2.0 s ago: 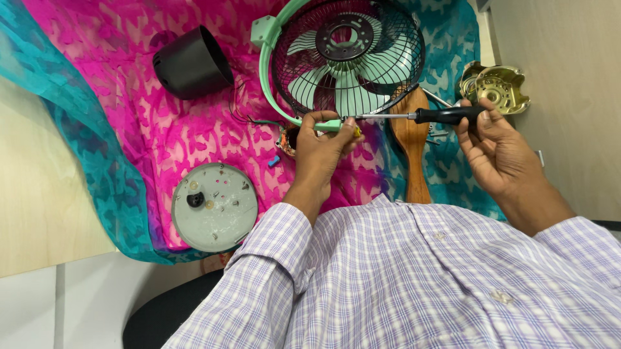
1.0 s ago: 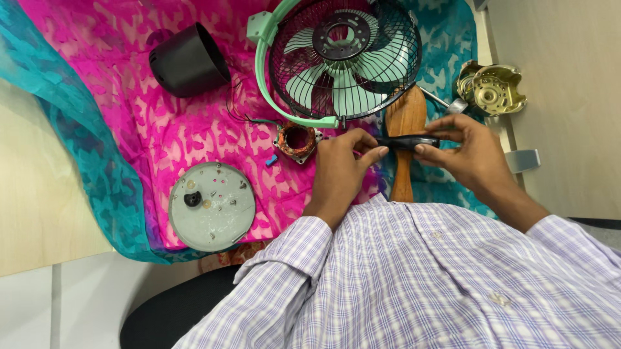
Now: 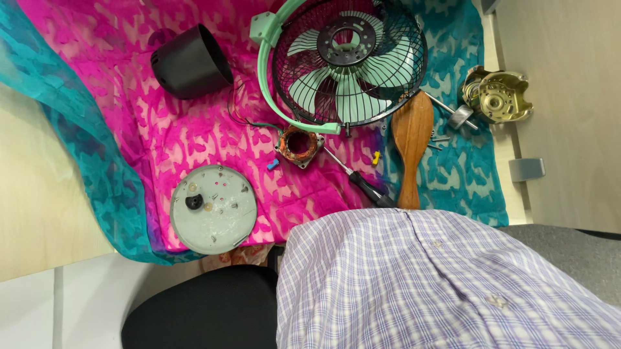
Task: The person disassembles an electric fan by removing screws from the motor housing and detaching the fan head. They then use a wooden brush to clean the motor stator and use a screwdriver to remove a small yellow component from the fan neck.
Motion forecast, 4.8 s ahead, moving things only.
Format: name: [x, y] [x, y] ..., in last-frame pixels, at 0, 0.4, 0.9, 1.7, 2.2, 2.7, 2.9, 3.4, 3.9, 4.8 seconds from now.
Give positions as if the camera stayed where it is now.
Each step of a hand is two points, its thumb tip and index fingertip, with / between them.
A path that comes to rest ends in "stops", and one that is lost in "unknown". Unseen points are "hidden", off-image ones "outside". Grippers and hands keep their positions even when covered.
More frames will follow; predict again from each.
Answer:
black-handled screwdriver: [363, 183] [363, 183] [363, 183] [373, 173] [396, 125] [449, 135] [469, 144] [516, 140] [533, 116] [440, 107]
small yellow plastic piece: [376, 158] [376, 158] [376, 158] [376, 158] [376, 158] [376, 158] [376, 158] [427, 121] [421, 101] [410, 106]
left hand: [220, 55]/[225, 55] [219, 49]/[221, 54] outside/[155, 11] [333, 133]/[330, 121] [320, 120]/[319, 108] [405, 146]/[403, 121] [407, 151]/[393, 128] [420, 128]/[424, 126] [415, 105]/[418, 93] [407, 110]/[402, 97]
right hand: [595, 115]/[575, 107] [467, 126]/[458, 125] [606, 102]/[572, 98] [386, 198]/[387, 156] [404, 146]/[419, 120] [484, 127]/[471, 133] [519, 132]/[507, 146] [586, 142]/[554, 159] [538, 68]/[525, 86] [421, 116]/[424, 116]

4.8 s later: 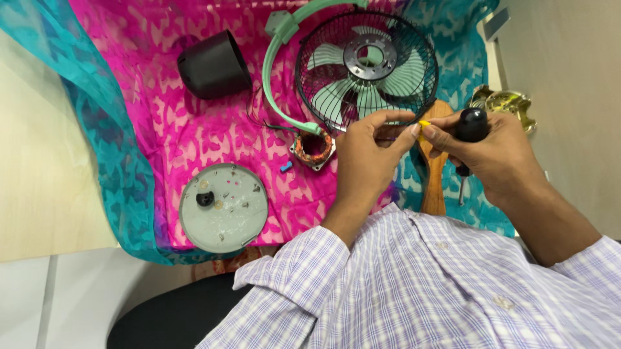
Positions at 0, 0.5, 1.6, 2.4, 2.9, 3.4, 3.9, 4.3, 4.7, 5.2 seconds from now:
black-handled screwdriver: [471, 134] [461, 140] [466, 140] [456, 145] [459, 143] [452, 147] [443, 148] [449, 147] [443, 146] [437, 153]
small yellow plastic piece: [424, 125] [420, 129] [402, 135] [407, 131] [407, 128] [407, 133] [414, 136] [411, 130] [403, 139] [397, 159]
left hand: [417, 127]/[412, 114] [428, 139]/[420, 122] [402, 138]/[396, 130] [405, 138]/[398, 134] [403, 136]/[397, 134] [404, 139]/[399, 134] [409, 135]/[403, 141] [405, 132]/[402, 133] [398, 143]/[392, 138] [387, 150]/[392, 165]
right hand: [429, 134]/[431, 134] [434, 134]/[435, 136] [423, 140]/[424, 138] [415, 147]/[418, 139] [418, 143]/[418, 134] [416, 146]/[420, 133] [412, 152]/[424, 136] [417, 149]/[426, 137] [412, 154]/[413, 139] [410, 157]/[409, 148]

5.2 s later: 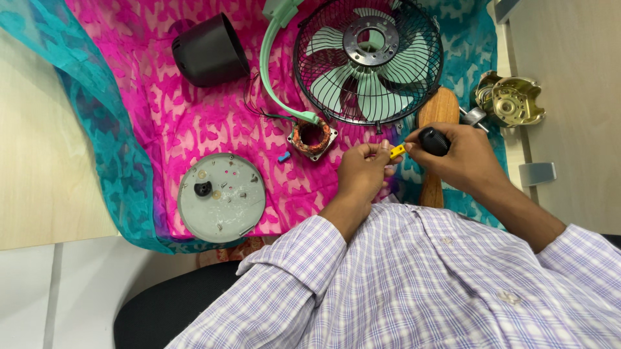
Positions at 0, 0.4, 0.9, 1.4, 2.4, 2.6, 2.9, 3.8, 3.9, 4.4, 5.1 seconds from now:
black-handled screwdriver: [434, 142] [431, 145] [438, 143] [447, 138] [451, 140] [447, 142] [446, 145] [479, 139] [497, 145] [495, 165] [475, 153]
mint green curved bracket: [273, 29] [273, 29] [273, 29] [273, 29] [273, 29] [268, 28] [270, 24] [316, 32] [337, 28] [400, 58] [368, 67]
small yellow plastic piece: [397, 151] [404, 149] [407, 148] [417, 137] [386, 154] stops
left hand: [387, 143]/[393, 158] [395, 142]/[395, 148] [398, 147]/[396, 148] [368, 152]/[363, 145] [311, 104]/[332, 121] [318, 106]/[324, 119] [311, 100]/[309, 122] [332, 157]/[329, 173] [332, 169]/[328, 182] [316, 178]/[308, 184] [376, 111]/[363, 36]
right hand: [410, 149]/[409, 141] [404, 160]/[406, 147] [409, 157]/[411, 145] [419, 141]/[434, 150] [422, 144]/[425, 151] [422, 147]/[424, 154] [425, 152]/[421, 149] [520, 74]/[484, 65] [555, 77]/[504, 67] [467, 119]/[471, 129] [458, 99]/[456, 123]

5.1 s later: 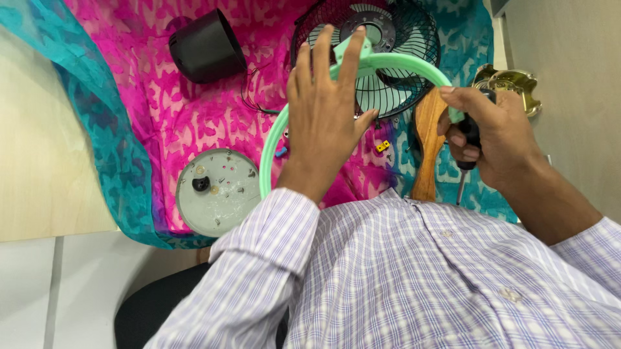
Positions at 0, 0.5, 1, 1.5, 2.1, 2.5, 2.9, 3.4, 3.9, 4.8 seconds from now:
black-handled screwdriver: [469, 145] [456, 137] [411, 138] [423, 138] [459, 137] [460, 148] [450, 153] [446, 156] [447, 155] [432, 150]
mint green curved bracket: [354, 62] [335, 60] [347, 82] [363, 111] [410, 100] [413, 120] [400, 127] [398, 129] [398, 129] [377, 134]
copper-wound motor stator: [304, 136] [304, 136] [304, 136] [304, 136] [304, 136] [312, 128] [270, 121] [256, 123] stops
fan cage with green blades: [367, 52] [367, 52] [367, 52] [367, 52] [367, 52] [367, 52] [367, 52] [340, 31] [296, 20] [280, 29]
left hand: [370, 106]/[353, 32] [336, 45]/[322, 47] [334, 65]/[343, 62] [355, 93]/[364, 99] [411, 136]/[408, 137] [323, 152]/[309, 110] [272, 140]/[267, 103] [319, 58]/[326, 78] [278, 13]/[243, 8] [375, 155]/[357, 137]
right hand: [450, 91]/[450, 116] [436, 75]/[421, 98] [388, 93]/[386, 104] [405, 77]/[400, 109] [441, 88]/[444, 100] [440, 109]/[447, 120] [422, 126]/[413, 118] [420, 130]/[409, 125] [415, 129]/[413, 136] [403, 132]/[403, 130]

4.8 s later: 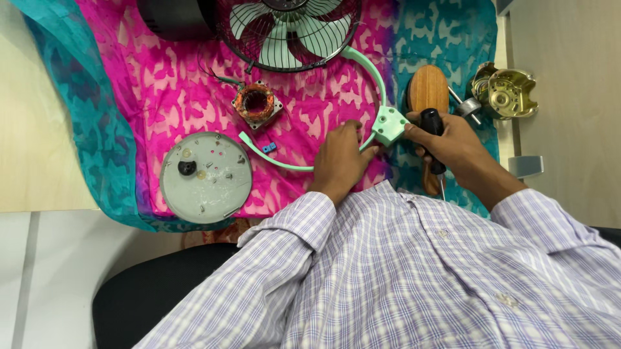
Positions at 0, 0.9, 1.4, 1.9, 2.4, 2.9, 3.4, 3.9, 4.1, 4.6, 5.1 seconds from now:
black-handled screwdriver: [435, 147] [466, 83] [453, 78] [416, 58] [417, 59] [422, 58] [418, 61] [426, 56] [427, 60] [421, 64] [428, 65]
mint green curved bracket: [382, 126] [383, 125] [378, 125] [369, 118] [381, 124] [383, 125] [385, 124] [380, 125] [381, 126] [386, 127] [388, 127]
left hand: [377, 148]/[359, 127] [395, 129]/[379, 102] [387, 128]/[373, 109] [378, 121]/[367, 103] [381, 99]/[392, 87] [386, 105]/[393, 89] [389, 102]/[394, 88] [382, 100]/[395, 86] [390, 101]/[398, 89] [396, 102]/[401, 89] [398, 102]/[399, 95]
right hand: [408, 127]/[407, 124] [505, 53]/[502, 67] [467, 51]/[480, 52] [421, 45]/[427, 17] [417, 51]/[420, 16] [432, 50]/[419, 19] [438, 43]/[417, 29] [446, 37]/outside [452, 53]/[429, 29] [438, 57]/[417, 35] [431, 68]/[434, 23]

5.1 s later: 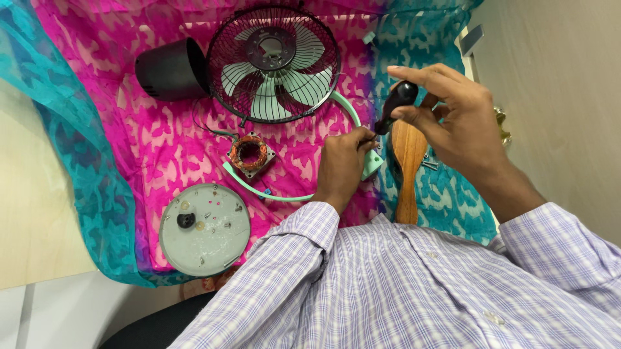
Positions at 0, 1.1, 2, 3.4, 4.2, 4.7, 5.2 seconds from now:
right hand: [395, 113]/[391, 77] [397, 101]/[388, 75] [387, 113]/[380, 85] [391, 110]/[390, 72] [405, 102]/[400, 65] [412, 99]/[404, 62] [397, 101]/[398, 64]

